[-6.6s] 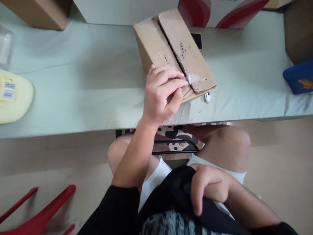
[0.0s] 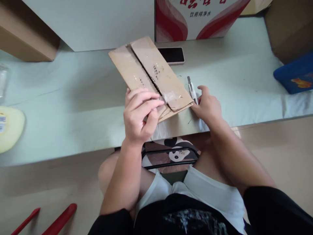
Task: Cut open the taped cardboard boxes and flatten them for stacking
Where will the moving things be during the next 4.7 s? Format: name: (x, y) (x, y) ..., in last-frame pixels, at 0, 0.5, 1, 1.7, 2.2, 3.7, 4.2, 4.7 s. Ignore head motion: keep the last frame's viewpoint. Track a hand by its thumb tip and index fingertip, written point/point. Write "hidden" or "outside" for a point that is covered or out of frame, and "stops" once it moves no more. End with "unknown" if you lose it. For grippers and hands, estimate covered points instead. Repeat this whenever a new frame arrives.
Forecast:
small brown taped cardboard box: (151, 78) (156, 77) (153, 77) (153, 75) (154, 76) (144, 78) (164, 76) (162, 70)
white utility knife: (193, 91) (236, 80) hidden (205, 111) (211, 118) (190, 79) stops
left hand: (154, 107)/(164, 106) (165, 118)/(165, 103) (165, 114)/(162, 99) (165, 114)/(162, 102) (165, 114)/(161, 103) (103, 96)/(97, 92) (124, 103)/(123, 96) (127, 96)/(133, 100)
right hand: (191, 102)/(197, 89) (205, 107)/(212, 83) (225, 102)/(204, 106) (188, 118)/(180, 118) (190, 117)/(184, 120) (174, 103)/(170, 96) (173, 107)/(176, 95) (187, 90)/(185, 96)

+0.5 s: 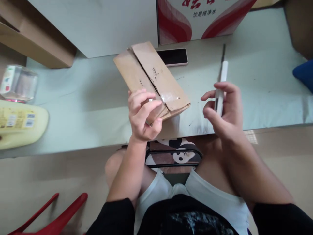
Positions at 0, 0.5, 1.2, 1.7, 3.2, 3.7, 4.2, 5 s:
small brown taped cardboard box: (152, 82) (151, 81) (150, 79) (151, 81) (146, 81) (165, 79) (163, 73) (158, 87)
white utility knife: (221, 86) hidden (185, 118) (195, 124) (192, 83) stops
left hand: (160, 120)/(162, 106) (162, 116)/(160, 102) (161, 117)/(159, 105) (161, 117)/(159, 105) (109, 98)/(104, 95) (128, 104)/(127, 98) (130, 98)/(137, 102) (126, 104)/(126, 104)
right hand: (203, 110)/(210, 86) (204, 109)/(190, 111) (180, 122)/(173, 121) (183, 121)/(177, 123) (174, 105)/(171, 98) (172, 109)/(176, 97) (186, 93)/(185, 98) (199, 89)/(194, 96)

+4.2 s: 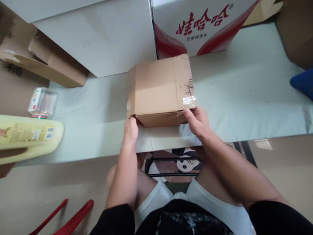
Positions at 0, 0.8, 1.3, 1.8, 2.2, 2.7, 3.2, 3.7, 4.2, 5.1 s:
small brown taped cardboard box: (161, 91) (157, 105) (152, 117) (149, 116) (142, 102) (269, 51) outside hidden hidden hidden
brown cardboard box with ragged flaps: (49, 57) (49, 57) (49, 57) (49, 57) (49, 57) (49, 57) (49, 57) (49, 57) (49, 57) (128, 87)
left hand: (134, 113)/(140, 115) (130, 121)/(130, 119) unknown
right hand: (182, 109)/(182, 113) (194, 106)/(191, 111) (192, 111)/(186, 112) (190, 107)/(189, 108) (186, 110)/(183, 114) (267, 108)/(269, 114) (293, 33)/(300, 31) (225, 62)/(223, 62) (112, 81)/(110, 80) (127, 100)/(131, 105)

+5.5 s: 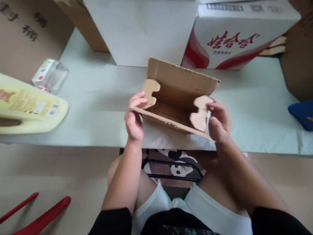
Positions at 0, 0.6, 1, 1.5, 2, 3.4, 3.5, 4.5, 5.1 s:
brown cardboard box with ragged flaps: (175, 99) (176, 107) (176, 113) (177, 115) (178, 115) (158, 96) (149, 90) (169, 91) (161, 93)
left hand: (129, 112)/(145, 104) (157, 107)/(145, 96) (156, 108)/(152, 94) (151, 111)/(153, 98) (155, 109)/(154, 99) (123, 96)/(131, 90) (127, 97)/(134, 93) (151, 103)/(144, 96) (167, 117)/(170, 111)
right hand: (208, 120)/(206, 107) (217, 121)/(226, 102) (212, 121)/(206, 116) (214, 120)/(207, 115) (218, 119)/(208, 115) (190, 123)/(180, 111) (189, 126)/(182, 107) (198, 131)/(191, 117) (197, 119)/(193, 108)

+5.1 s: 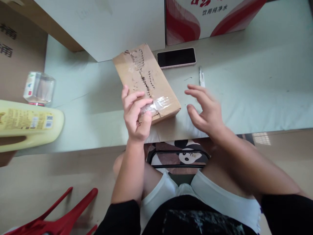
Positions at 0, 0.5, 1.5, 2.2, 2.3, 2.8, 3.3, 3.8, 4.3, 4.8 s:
white utility knife: (202, 78) (194, 91) hidden (190, 128) (188, 129) (188, 134) (198, 134) (210, 99) (197, 91) (197, 92)
brown cardboard box with ragged flaps: (147, 84) (147, 83) (154, 80) (155, 81) (155, 80) (156, 80) (157, 81) (155, 81) (155, 81) (140, 77)
left hand: (148, 112)/(153, 103) (149, 111)/(153, 103) (175, 118)/(157, 107) (179, 118)/(161, 107) (179, 119)/(162, 107) (177, 119)/(162, 106) (177, 119)/(161, 106) (170, 120)/(160, 104) (170, 119)/(161, 105) (135, 110)/(122, 95)
right hand: (187, 107)/(181, 94) (193, 105)/(193, 102) unknown

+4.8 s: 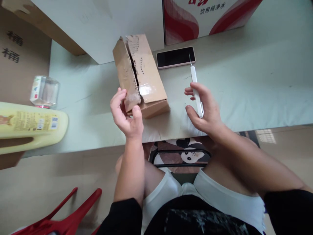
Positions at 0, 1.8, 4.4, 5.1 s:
brown cardboard box with ragged flaps: (140, 77) (170, 81) (160, 92) (147, 78)
left hand: (135, 109)/(123, 95) (133, 102)/(134, 105) unknown
right hand: (187, 108)/(188, 83) (179, 113)/(183, 94) (220, 92)/(206, 83) (192, 93)/(190, 95)

